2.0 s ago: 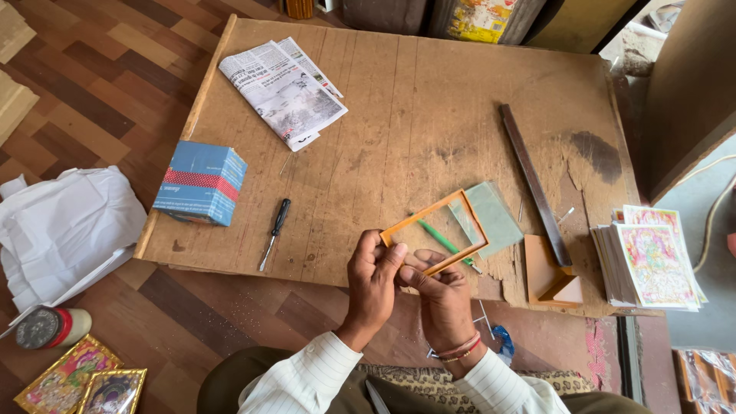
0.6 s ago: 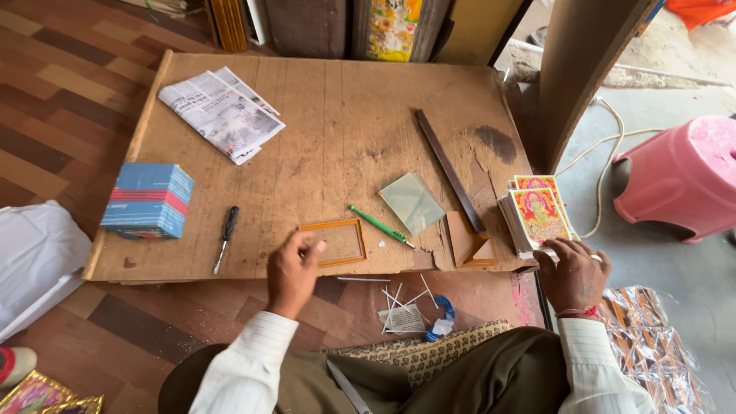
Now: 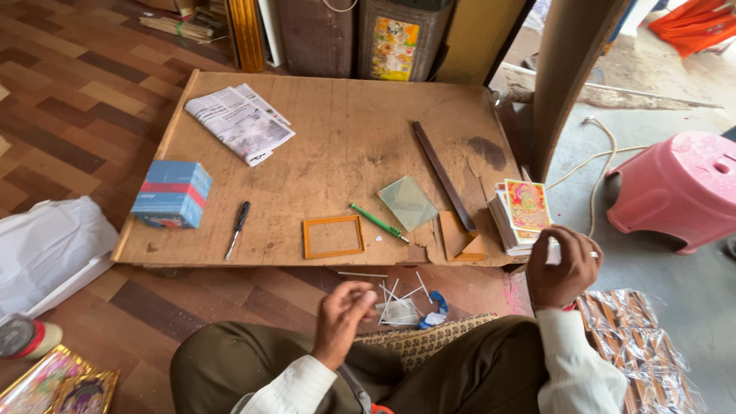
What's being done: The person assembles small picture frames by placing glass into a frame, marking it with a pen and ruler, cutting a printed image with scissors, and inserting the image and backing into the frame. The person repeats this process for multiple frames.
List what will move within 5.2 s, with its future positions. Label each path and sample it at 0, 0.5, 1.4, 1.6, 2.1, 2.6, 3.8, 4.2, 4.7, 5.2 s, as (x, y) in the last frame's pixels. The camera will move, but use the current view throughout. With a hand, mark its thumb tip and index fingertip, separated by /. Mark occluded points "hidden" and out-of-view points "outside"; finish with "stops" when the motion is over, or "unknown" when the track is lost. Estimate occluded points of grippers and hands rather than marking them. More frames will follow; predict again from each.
colourful printed deity picture: (561, 250) (302, 253) (306, 265) (334, 275) (348, 289) (345, 288) (349, 286) (362, 291) (366, 291) (386, 296)
orange-handled scissors: (362, 398) (362, 398) (402, 372) (387, 370) (400, 367) (401, 363) (410, 357) (417, 351) (419, 348) (463, 310)
left hand: (370, 290)/(371, 286) (306, 272)/(308, 265) (321, 273)/(318, 265) (348, 282)/(342, 274) (365, 296)/(361, 291) (363, 295)/(360, 289) (369, 292)/(370, 285) (381, 300)/(383, 293) (383, 298)/(384, 291) (383, 310)/(388, 299)
right hand: (542, 235)/(544, 232) (393, 413)/(393, 403) (398, 402)/(381, 376) (391, 401)/(368, 366) (393, 403)/(377, 368) (390, 403)/(383, 364) (390, 400)/(390, 363) (399, 387)/(396, 354) (399, 387)/(401, 354) (427, 342)/(436, 315)

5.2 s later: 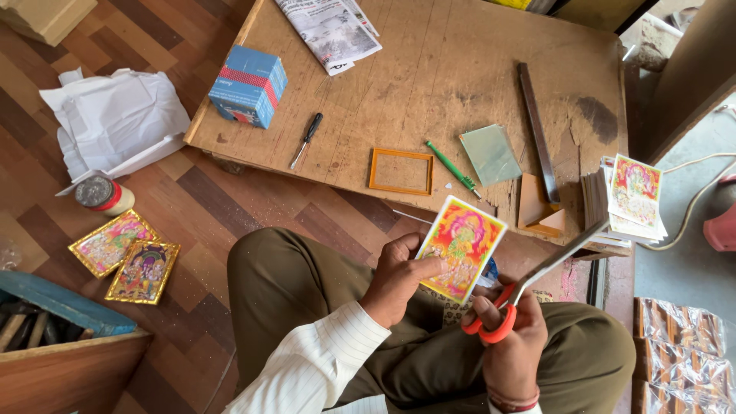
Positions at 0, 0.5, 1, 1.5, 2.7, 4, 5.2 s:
colourful printed deity picture: (460, 248) (453, 242) (440, 215) (443, 216) (450, 217) (461, 233) (475, 250)
orange-handled scissors: (523, 284) (503, 273) (454, 315) (453, 314) (453, 310) (466, 307) (474, 312)
left hand: (443, 261)/(449, 251) (441, 251)/(446, 251) (436, 230)/(441, 217) (436, 230)/(444, 221) (443, 231)/(450, 223) (459, 245)/(468, 237) (468, 262)/(478, 252)
right hand: (480, 305)/(494, 281) (472, 299)/(478, 282) (442, 356)/(434, 315) (431, 349)/(434, 314) (423, 346)/(436, 313) (434, 341)/(446, 310) (443, 335)/(455, 307)

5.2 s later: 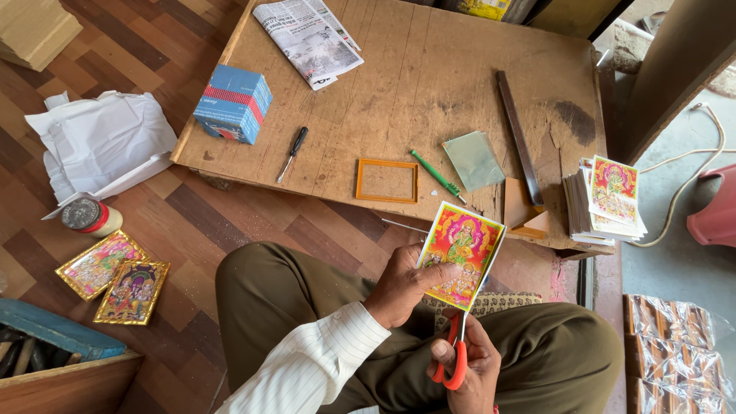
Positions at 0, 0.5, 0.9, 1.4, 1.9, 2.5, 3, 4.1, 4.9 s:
colourful printed deity picture: (460, 255) (456, 265) (444, 286) (424, 250) (405, 221) (411, 224) (412, 224) (431, 238) (441, 252)
orange-handled scissors: (465, 316) (464, 318) (524, 284) (492, 269) (434, 311) (435, 309) (437, 306) (454, 303) (494, 269)
left hand: (454, 268)/(464, 257) (451, 279)/(462, 269) (431, 300)/(440, 282) (419, 264)/(427, 250) (411, 231)/(417, 222) (415, 233)/(420, 223) (418, 232)/(424, 222) (435, 246)/(437, 228) (429, 257)/(436, 248)
right hand: (435, 341)/(446, 312) (436, 344)/(448, 315) (483, 302)/(496, 279) (457, 283)/(468, 267) (419, 348)/(413, 314) (415, 339)/(416, 312) (412, 336)/(419, 310) (425, 332)/(432, 308) (456, 289)/(471, 266)

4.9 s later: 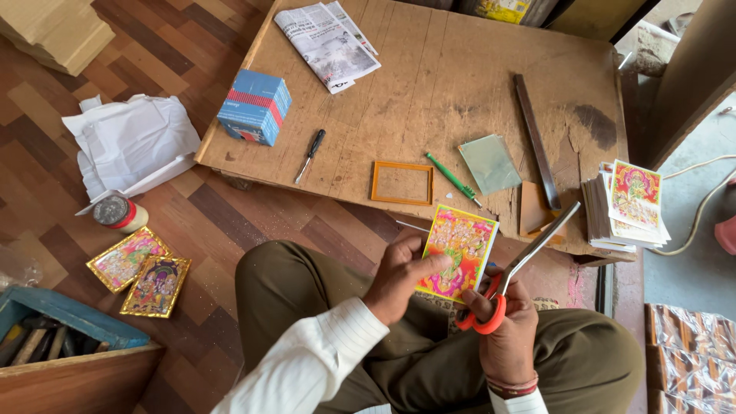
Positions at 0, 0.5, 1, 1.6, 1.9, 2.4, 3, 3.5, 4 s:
colourful printed deity picture: (457, 254) (441, 210) (441, 217) (444, 217) (449, 216) (464, 232) (465, 232) (477, 247) (477, 251)
orange-handled scissors: (509, 273) (448, 311) (450, 312) (452, 311) (453, 310) (468, 303) (471, 303) (481, 300) (479, 305)
left hand: (445, 258)/(451, 250) (436, 223)/(442, 217) (437, 228)/(444, 226) (441, 229)/(446, 224) (444, 228)/(450, 224) (457, 243)/(464, 241) (460, 244)/(465, 240) (467, 260)/(475, 260) (467, 262)/(472, 260)
right hand: (470, 291)/(486, 269) (439, 358)/(428, 314) (430, 344)/(431, 314) (424, 342)/(433, 314) (424, 340)/(436, 313) (432, 336)/(445, 308) (434, 329)/(447, 309) (448, 324)/(459, 300) (444, 321)/(457, 300)

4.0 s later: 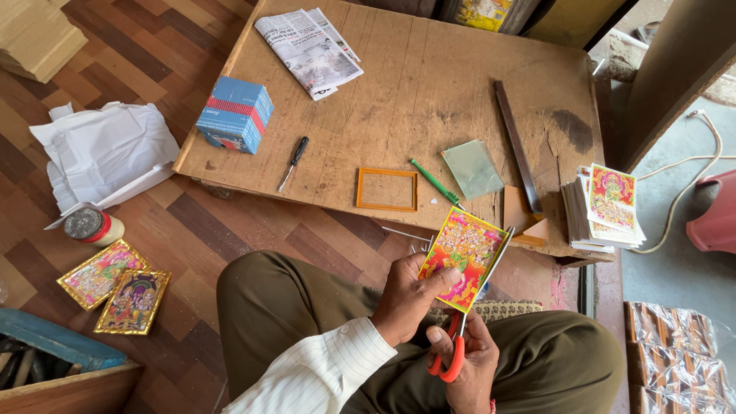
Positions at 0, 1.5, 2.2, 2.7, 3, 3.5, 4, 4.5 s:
colourful printed deity picture: (462, 259) (398, 178) (383, 180) (382, 183) (384, 184) (383, 187) (383, 191) (364, 185)
orange-handled scissors: (466, 312) (375, 331) stops
orange frame backing with stand: (526, 217) (526, 217) (526, 217) (526, 217) (523, 219) (520, 221) (539, 230) (397, 193)
left hand: (453, 271)/(458, 268) (342, 151)/(333, 140) (358, 188)/(363, 173) (359, 190)/(361, 176) (363, 192)/(362, 173) (358, 190)/(358, 170) (361, 186)/(356, 182) (354, 175)/(352, 171)
right hand: (432, 330)/(444, 307) (419, 187)/(423, 178) (406, 192)/(414, 174) (398, 213)/(404, 186) (462, 172)/(471, 162) (509, 231)/(533, 220) (559, 230)/(566, 234) (409, 198)/(411, 166)

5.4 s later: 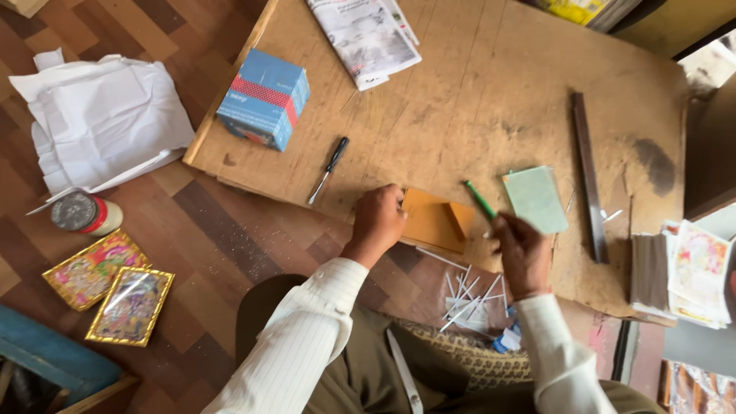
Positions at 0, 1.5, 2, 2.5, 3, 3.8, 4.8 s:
small orange-gold picture frame: (435, 221) (450, 261) (508, 310) (510, 325) (523, 335) (505, 327) (512, 323)
orange frame backing with stand: (437, 221) (446, 257) (500, 303) (502, 318) (515, 328) (497, 320) (505, 317)
left hand: (401, 209)/(399, 201) (444, 225)/(439, 219) (488, 285)/(486, 278) (492, 297)/(492, 292) (513, 314)/(510, 305) (484, 316)/(480, 313) (495, 330)/(500, 314)
right hand: (481, 232)/(488, 216) (485, 296)/(480, 288) (552, 355)/(550, 315) (551, 368)/(542, 341) (555, 369)/(545, 344) (538, 364)/(539, 329) (538, 352)/(528, 324)

